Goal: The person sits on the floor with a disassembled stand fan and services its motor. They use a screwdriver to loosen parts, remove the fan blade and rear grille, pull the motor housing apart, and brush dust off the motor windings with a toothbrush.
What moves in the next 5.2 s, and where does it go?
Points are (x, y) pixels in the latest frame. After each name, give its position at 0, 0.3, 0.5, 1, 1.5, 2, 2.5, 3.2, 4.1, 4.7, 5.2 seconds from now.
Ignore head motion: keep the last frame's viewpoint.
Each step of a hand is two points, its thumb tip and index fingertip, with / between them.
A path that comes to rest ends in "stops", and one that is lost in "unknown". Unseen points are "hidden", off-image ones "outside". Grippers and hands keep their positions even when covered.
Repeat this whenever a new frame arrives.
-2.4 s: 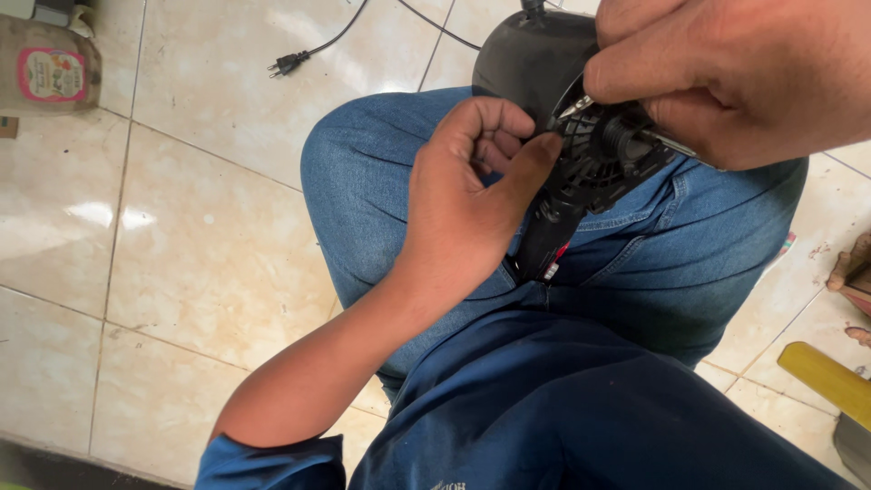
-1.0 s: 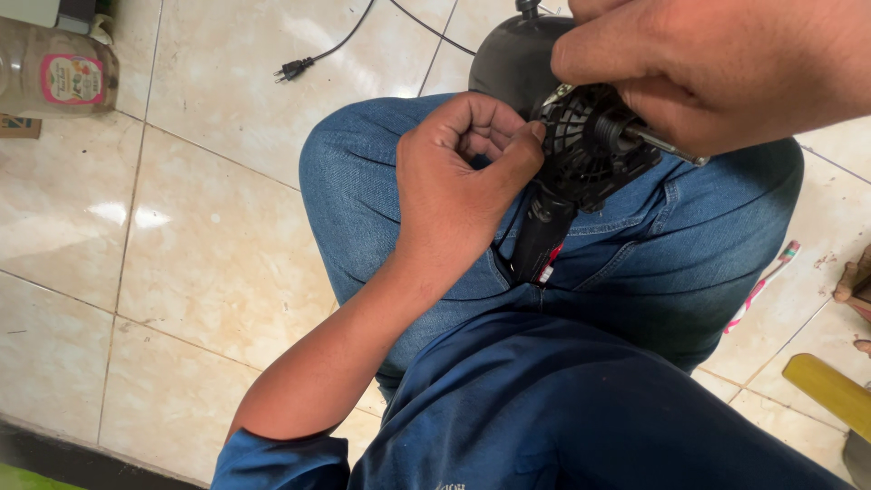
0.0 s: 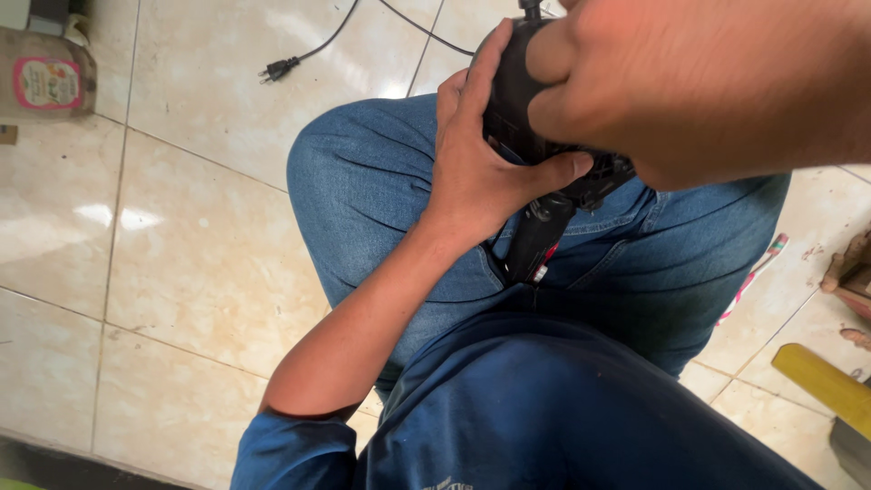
black fan motor assembly: (533, 109) (534, 111) (523, 106) (553, 119) (548, 130) (553, 136) (554, 141) (548, 105) (569, 92) (562, 92) (559, 97)
round black vented motor cover: (592, 163) (599, 169) (606, 163) (625, 146) (623, 163) (618, 166) (619, 161) (559, 121) (574, 123) stops
screwdriver with yellow and green handle: hidden hidden hidden (631, 68) (555, 78) (553, 99) (543, 97) (721, 5) (678, 19) (647, 76) (636, 76)
left hand: (587, 170)/(503, 21) (593, 176)/(506, 33) (593, 178)/(511, 27) (598, 195)/(510, 37) (610, 204)/(516, 32) (605, 205)/(526, 27) (596, 216)/(522, 32) (538, 128)/(505, 36) (582, 105)/(557, 59) (563, 105)/(545, 63) (566, 97)/(546, 59)
right hand: (642, 127)/(615, 125) (646, 124)/(618, 122) (630, 142)/(616, 140) (619, 125)/(582, 84) (605, 169)/(581, 106) (613, 187)/(596, 131) (622, 158)/(599, 115) (621, 51)/(619, 40) outside/(603, 45) (673, 53)/(685, 65) (648, 102)/(660, 119)

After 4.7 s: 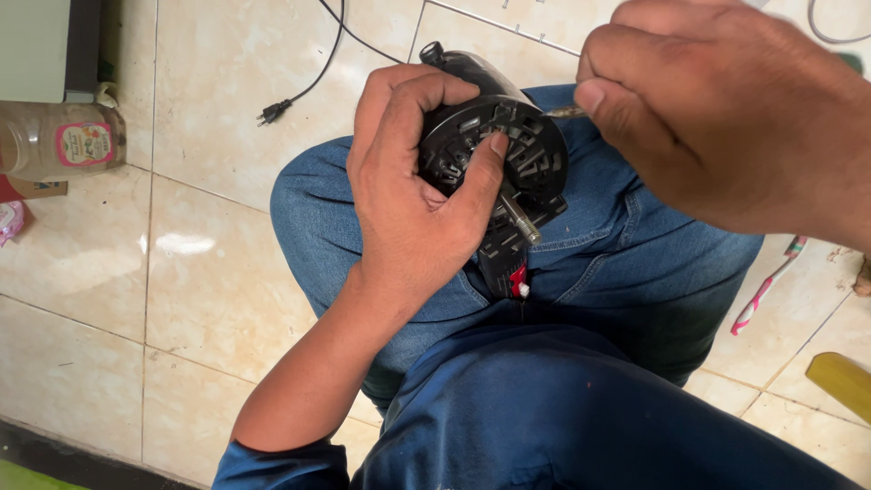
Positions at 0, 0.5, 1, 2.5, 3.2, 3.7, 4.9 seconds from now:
black fan motor assembly: (487, 133) (486, 138) (481, 140) (478, 142) (477, 140) (474, 140) (464, 138)
round black vented motor cover: (495, 161) (494, 159) (488, 157) (475, 163) (479, 175) (474, 168) (481, 150)
screwdriver with yellow and green handle: (569, 112) (572, 106) (570, 110) (562, 98) (568, 90) (530, 94) (650, 99)
left hand: (493, 144)/(465, 111) (494, 137)/(466, 107) (497, 129)/(470, 102) (496, 129)/(461, 108) (498, 141)/(463, 113) (492, 132)/(458, 107) (523, 231)/(388, 92)
right hand: (585, 91)/(607, 97) (581, 132)/(604, 143) (584, 135)/(566, 104) (587, 116)/(595, 102) (596, 111)/(607, 106) (623, 108)/(581, 100) (552, 82)/(530, 55)

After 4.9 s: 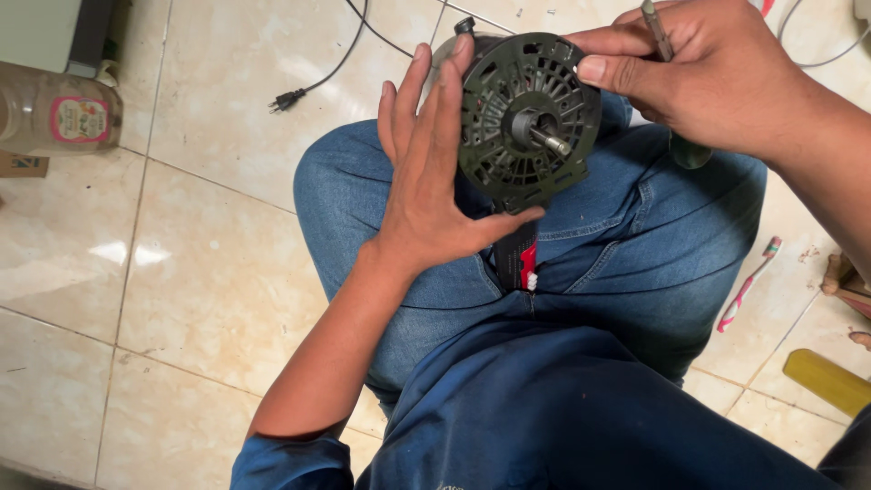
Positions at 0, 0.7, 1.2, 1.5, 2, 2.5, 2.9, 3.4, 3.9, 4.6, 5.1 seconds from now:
black fan motor assembly: (506, 116) (498, 115) (486, 113) (472, 114) (474, 114) (494, 108) (501, 106) (529, 138) (554, 175) (579, 155) (560, 164)
round black vented motor cover: (528, 122) (820, 35) (760, 229) (743, 232) (748, 223) hidden hidden hidden hidden hidden hidden
screwdriver with yellow and green handle: (674, 88) (792, 227) (830, 271) (770, 286) (825, 250) hidden hidden hidden hidden hidden hidden
left hand: (549, 212)/(447, 62) (449, 175)/(385, 53) (445, 117)/(400, 15) (433, 118)/(388, 21) (443, 120)/(389, 22) (453, 114)/(405, 24) (380, 53)/(405, 30) (435, 85)/(466, 62) (453, 102)/(491, 92) (431, 131)/(528, 108) (422, 137)/(517, 108)
right hand: (586, 70)/(563, 48) (754, 113)/(736, 110) (780, 239)/(775, 239) (750, 232)/(748, 234) (814, 200)/(815, 195) (629, 161)/(628, 130) (488, 201)/(534, 115) (513, 235)/(540, 182) (520, 261)/(556, 215) (535, 260)/(587, 203) (526, 279)/(573, 218)

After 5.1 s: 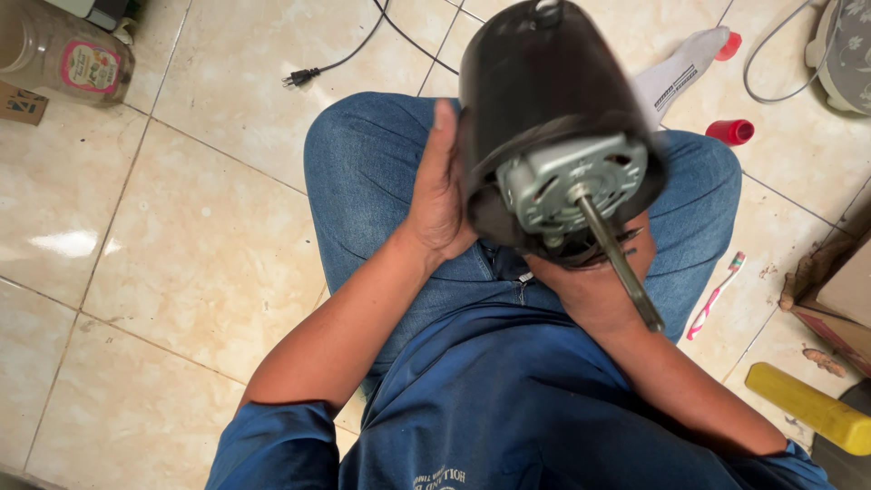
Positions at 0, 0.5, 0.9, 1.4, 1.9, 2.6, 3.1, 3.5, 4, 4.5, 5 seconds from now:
black fan motor assembly: (561, 143) (602, 244) (641, 323) (679, 351) (688, 349) (693, 350) (713, 343) (723, 335) (725, 333) stops
left hand: (441, 104)/(525, 93) (481, 251)/(543, 204) (558, 381)/(549, 228) (594, 433)/(546, 239) (611, 440)/(578, 255) (624, 450)/(578, 262) (649, 423)/(655, 324) (688, 394)/(676, 365) (694, 391)/(697, 367) (686, 397)/(695, 371) (679, 411)/(721, 346)
right hand: (520, 252)/(567, 195) (559, 271)/(585, 218) (618, 314)/(601, 274) (643, 288)/(612, 273) (654, 280)/(621, 278) (673, 269)/(635, 289) (675, 263)/(632, 283) (668, 251)/(630, 266) (662, 239)/(631, 247) (657, 247)/(632, 248) (647, 248)/(627, 240)

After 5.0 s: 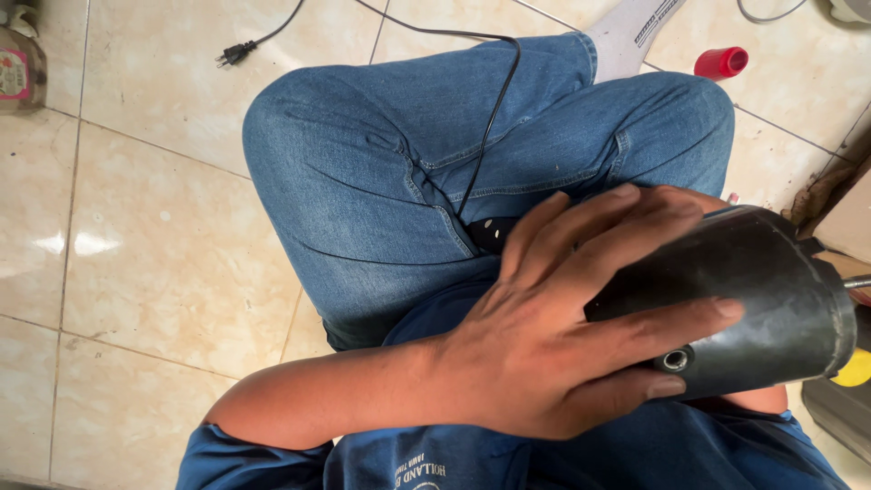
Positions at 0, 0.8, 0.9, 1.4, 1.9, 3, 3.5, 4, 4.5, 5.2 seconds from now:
black fan motor assembly: (714, 302) (707, 300) (706, 295) (722, 259) (700, 256) (429, 140) (440, 126) (423, 116) (420, 76) (432, 71)
left hand: (665, 395)/(707, 329) (663, 421)/(675, 266) (643, 432)/(631, 221) (640, 374)/(608, 206) (619, 383)/(600, 195) (356, 26)/(372, 21) (368, 11)/(385, 17) (353, 14)/(387, 21) outside/(372, 0) outside/(392, 2)
right hand: (626, 216)/(606, 206) (617, 207)/(607, 180) (622, 212)/(611, 185) (624, 220)/(624, 182) (620, 228)/(628, 179) (451, 224)/(464, 194) (462, 220)/(478, 180) (446, 214)/(461, 144) (439, 175)/(449, 100) (465, 178)/(479, 94)

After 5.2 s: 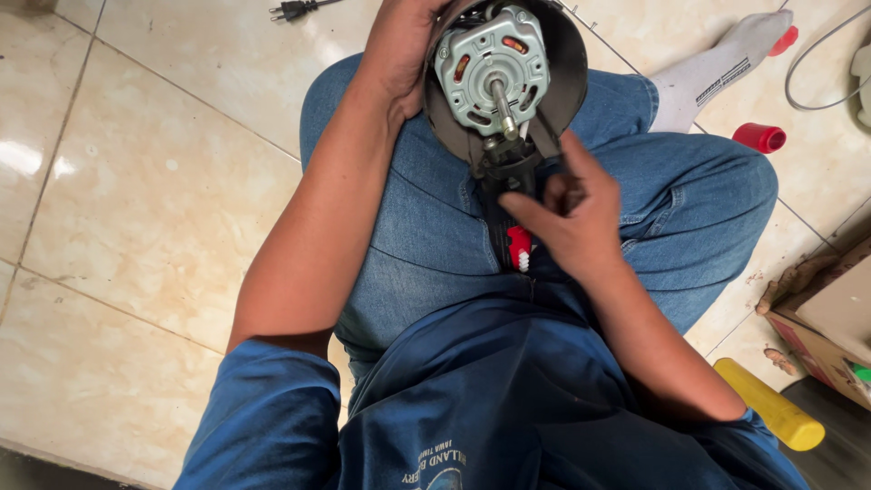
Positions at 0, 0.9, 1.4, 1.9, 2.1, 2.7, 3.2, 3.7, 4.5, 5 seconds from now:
black fan motor assembly: (501, 79) (402, 59) (450, 60) (510, 60) (525, 62) (533, 64) (532, 60) (528, 64) (525, 66) (522, 68)
pink and white toothbrush: hidden hidden (749, 318) (711, 119) (609, 84) (618, 91) (640, 88) (651, 31) (563, 164) (498, 130)
right hand: (513, 196)/(548, 117) (729, 230)/(745, 218) (748, 299)/(752, 304) (753, 164)/(763, 141) (646, 134)/(640, 93) (647, 134)/(641, 101) (664, 128)/(661, 96) (712, 86)/(693, 45) (601, 224)/(603, 179) (513, 210)/(511, 159)

